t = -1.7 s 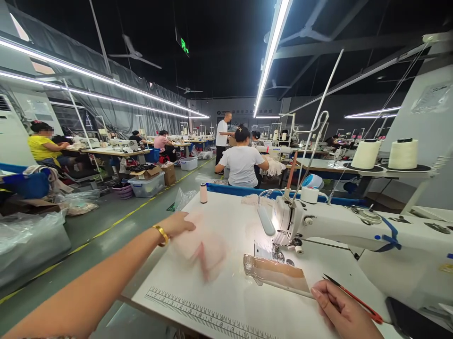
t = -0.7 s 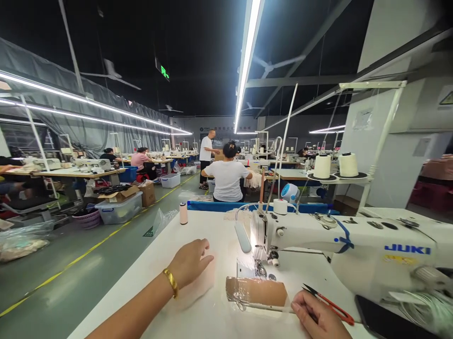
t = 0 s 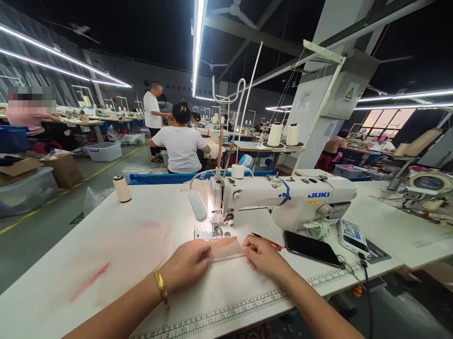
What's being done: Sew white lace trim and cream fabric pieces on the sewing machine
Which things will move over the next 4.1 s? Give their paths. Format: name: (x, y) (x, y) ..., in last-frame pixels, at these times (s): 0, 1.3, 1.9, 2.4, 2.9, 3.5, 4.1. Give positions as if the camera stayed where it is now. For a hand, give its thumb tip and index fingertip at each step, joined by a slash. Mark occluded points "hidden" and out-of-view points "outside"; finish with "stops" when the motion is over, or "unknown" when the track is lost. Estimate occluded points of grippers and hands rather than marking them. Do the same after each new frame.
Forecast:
sheer cream mesh piece: (225, 250) (220, 248) (224, 248) (203, 250) (203, 251) stops
left hand: (210, 260)/(203, 262) (202, 240)/(197, 252) (213, 267)/(212, 264) (214, 232)/(208, 252) (202, 250)/(203, 242) (198, 250)/(209, 248) (197, 247)/(209, 246)
right hand: (243, 247)/(245, 255) (236, 232)/(240, 242) (245, 250)/(245, 254) (235, 258)/(230, 253) (219, 295)/(219, 300) (215, 298)/(214, 301) (216, 296)/(213, 301)

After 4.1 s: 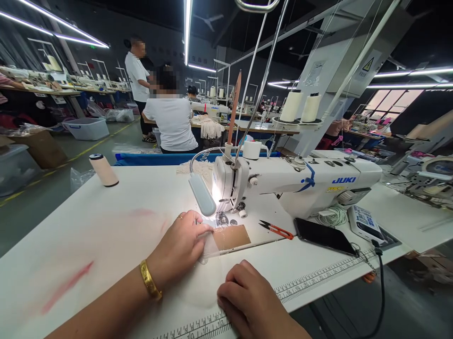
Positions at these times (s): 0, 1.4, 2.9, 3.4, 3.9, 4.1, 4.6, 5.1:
left hand: (199, 238)/(213, 236) (215, 242)/(213, 247) (191, 213)/(195, 223) unknown
right hand: (225, 295)/(222, 301) (223, 283)/(223, 292) (228, 253)/(218, 258) (230, 252)/(220, 258) (231, 252)/(222, 259) (232, 252)/(224, 258) (232, 242)/(222, 247) (230, 242)/(221, 246)

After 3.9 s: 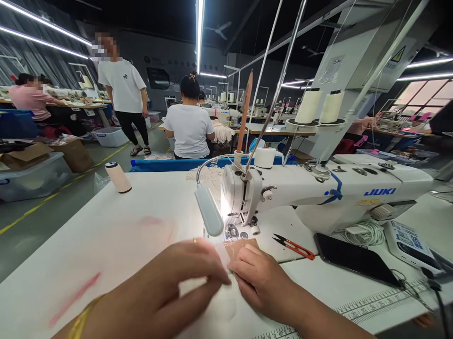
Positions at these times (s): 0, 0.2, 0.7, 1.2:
left hand: (209, 272)/(218, 281) (222, 250)/(229, 258) (223, 245)/(226, 243) (223, 249)/(225, 245)
right hand: (242, 272)/(232, 279) (243, 271)/(234, 278) (243, 259)/(232, 263) (241, 258)/(231, 262)

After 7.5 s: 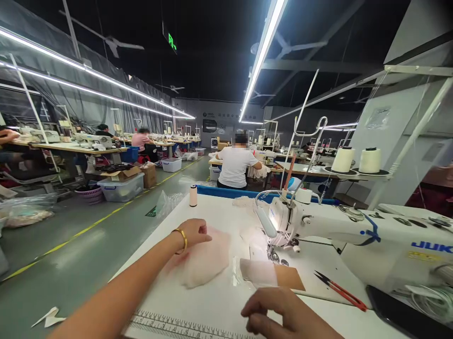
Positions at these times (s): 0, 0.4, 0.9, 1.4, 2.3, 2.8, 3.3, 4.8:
left hand: (208, 236)/(204, 235) (205, 236)/(203, 239) (199, 225)/(204, 217) (205, 223)/(205, 228) (202, 229)/(202, 230) (202, 223)/(199, 228) (199, 220)/(197, 226) (199, 216)/(198, 223)

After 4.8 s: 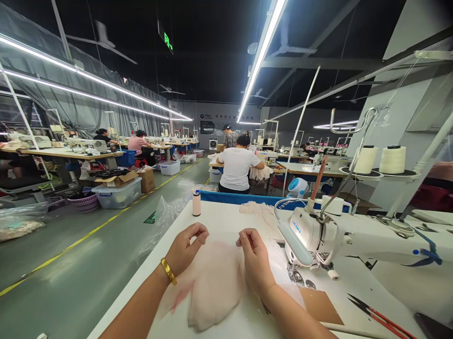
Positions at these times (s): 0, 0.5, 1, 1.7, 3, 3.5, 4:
sheer pale pink mesh piece: (222, 250) (257, 284) (296, 287) (299, 289) (300, 289) (302, 289) (261, 281)
left hand: (207, 232)/(206, 240) (237, 253)/(229, 263) (273, 258)/(266, 269) (273, 263)/(268, 276) (278, 267)/(270, 279) (280, 265)/(272, 278) (242, 252)/(236, 257)
right hand: (243, 232)/(241, 240) (285, 288)/(282, 306) (321, 274)/(320, 288) (326, 273)/(330, 291) (326, 275)/(328, 293) (329, 273)/(333, 293) unknown

